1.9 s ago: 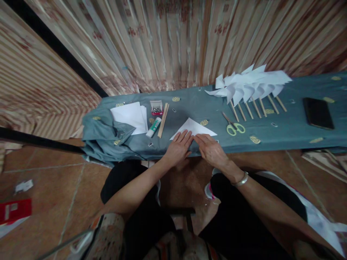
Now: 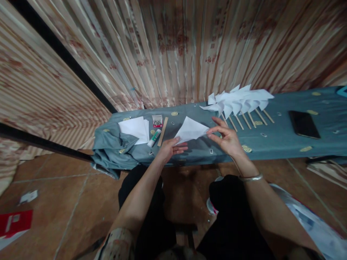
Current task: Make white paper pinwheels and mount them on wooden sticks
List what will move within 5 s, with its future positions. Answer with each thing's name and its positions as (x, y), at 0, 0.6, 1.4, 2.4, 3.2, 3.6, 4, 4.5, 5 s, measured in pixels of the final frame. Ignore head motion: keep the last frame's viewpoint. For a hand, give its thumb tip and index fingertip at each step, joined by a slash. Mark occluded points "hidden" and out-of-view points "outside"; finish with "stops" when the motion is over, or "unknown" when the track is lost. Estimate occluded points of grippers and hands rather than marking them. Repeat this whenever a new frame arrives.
creased white paper square: (190, 131) (198, 131) (193, 127) (177, 108) stops
green-handled scissors: (225, 136) (225, 136) (224, 135) (202, 136) (195, 143) stops
left hand: (180, 135)/(183, 139) (189, 133)/(187, 138) (183, 131)/(181, 132) (165, 113)/(164, 112) (166, 114)/(165, 113) stops
right hand: (208, 134)/(207, 134) (203, 132)/(202, 133) (221, 127)/(220, 132) (202, 137)/(202, 135) (193, 146)/(187, 142) (194, 146)/(188, 142) (193, 146)/(187, 142) (192, 146)/(187, 143) (190, 145)/(186, 143)

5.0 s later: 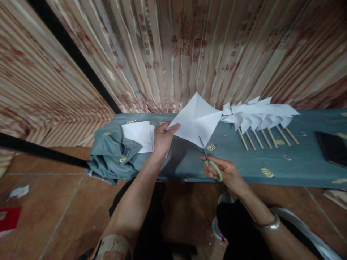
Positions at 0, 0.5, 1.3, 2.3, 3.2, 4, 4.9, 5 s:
creased white paper square: (195, 120) (199, 122) (201, 126) (204, 130) (204, 130) (192, 122) (212, 151) (218, 143)
green-handled scissors: (208, 160) (208, 158) (209, 157) (211, 157) (210, 158) (210, 161) (239, 147) (245, 142)
left hand: (182, 124)/(180, 123) (183, 127)/(182, 124) (186, 129)/(184, 127) (188, 132)/(187, 129) (189, 133)/(187, 130) (179, 127)/(177, 124) (200, 139)/(194, 128) (201, 138)/(196, 128)
right hand: (206, 166)/(199, 160) (207, 166)/(199, 159) (207, 164)/(203, 158) (207, 163)/(206, 164) (207, 162)/(207, 166) (210, 171)/(206, 167) (224, 153)/(231, 147) (227, 148)/(235, 143)

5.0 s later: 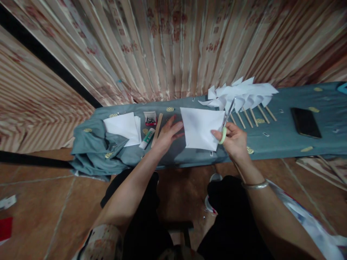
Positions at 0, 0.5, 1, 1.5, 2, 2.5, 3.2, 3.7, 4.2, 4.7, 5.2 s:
creased white paper square: (201, 129) (190, 125) (181, 118) (174, 108) (178, 110) (178, 110) (177, 111) (179, 113) stops
green-handled scissors: (226, 124) (214, 122) (206, 131) (190, 151) (189, 149) (188, 148) (188, 148) (188, 147) stops
left hand: (183, 125)/(180, 116) (196, 136)/(190, 129) (184, 127)/(179, 123) (177, 118)/(172, 115) (180, 120)/(176, 116) (180, 120)/(175, 117) (179, 121)/(175, 117) (181, 121)/(177, 118) (179, 125)/(176, 121) stops
right hand: (209, 132)/(217, 127) (199, 128)/(206, 123) (195, 137)/(196, 133) (183, 158)/(181, 155) (183, 157)/(181, 154) (183, 157)/(182, 154) (181, 159)/(182, 154) (181, 158)/(183, 154) stops

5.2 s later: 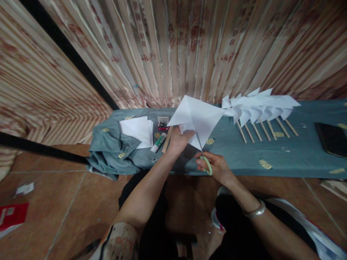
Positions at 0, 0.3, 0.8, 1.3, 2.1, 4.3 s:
creased white paper square: (195, 120) (197, 121) (199, 122) (200, 124) (200, 125) hidden
left hand: (194, 132)/(192, 128) (196, 133)/(194, 129) (198, 134)/(195, 131) (198, 136)/(195, 134) (198, 138)/(196, 137) unknown

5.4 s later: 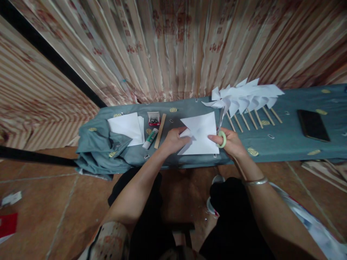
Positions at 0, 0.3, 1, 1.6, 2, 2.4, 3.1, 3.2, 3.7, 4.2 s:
creased white paper square: (200, 134) (208, 118) (189, 122) (179, 115) (181, 116) (182, 117) (179, 115) (179, 115) (182, 118) (182, 118)
green-handled scissors: (221, 129) (230, 126) (209, 134) (194, 148) (194, 148) (194, 149) (192, 147) stops
left hand: (190, 140)/(191, 136) (189, 123)/(191, 123) (184, 123)/(182, 119) (173, 117)/(172, 114) (175, 118)/(173, 113) (175, 119)/(173, 114) (173, 118)/(172, 114) (173, 118)/(172, 114) (177, 119)/(174, 115) (177, 119)/(174, 116)
right hand: (207, 137)/(210, 134) (216, 128)/(218, 126) (197, 136)/(199, 135) (189, 155)/(186, 155) (189, 155)/(186, 155) (188, 156)/(187, 156) (187, 157)/(187, 157) (187, 157)/(187, 156) stops

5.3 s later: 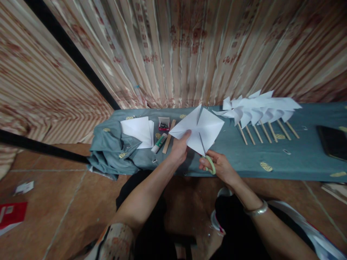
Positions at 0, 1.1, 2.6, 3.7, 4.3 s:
creased white paper square: (198, 129) (198, 131) (198, 133) (199, 145) (211, 136)
green-handled scissors: (205, 154) (206, 154) (205, 153) (229, 149) (232, 141)
left hand: (192, 130)/(190, 127) (193, 131)/(191, 129) (194, 131)/(191, 130) (199, 139)/(198, 138) (204, 138)/(203, 137)
right hand: (197, 161)/(199, 160) (198, 160)/(199, 158) (196, 160)/(199, 160) (224, 149)/(226, 137) (221, 144)/(225, 139)

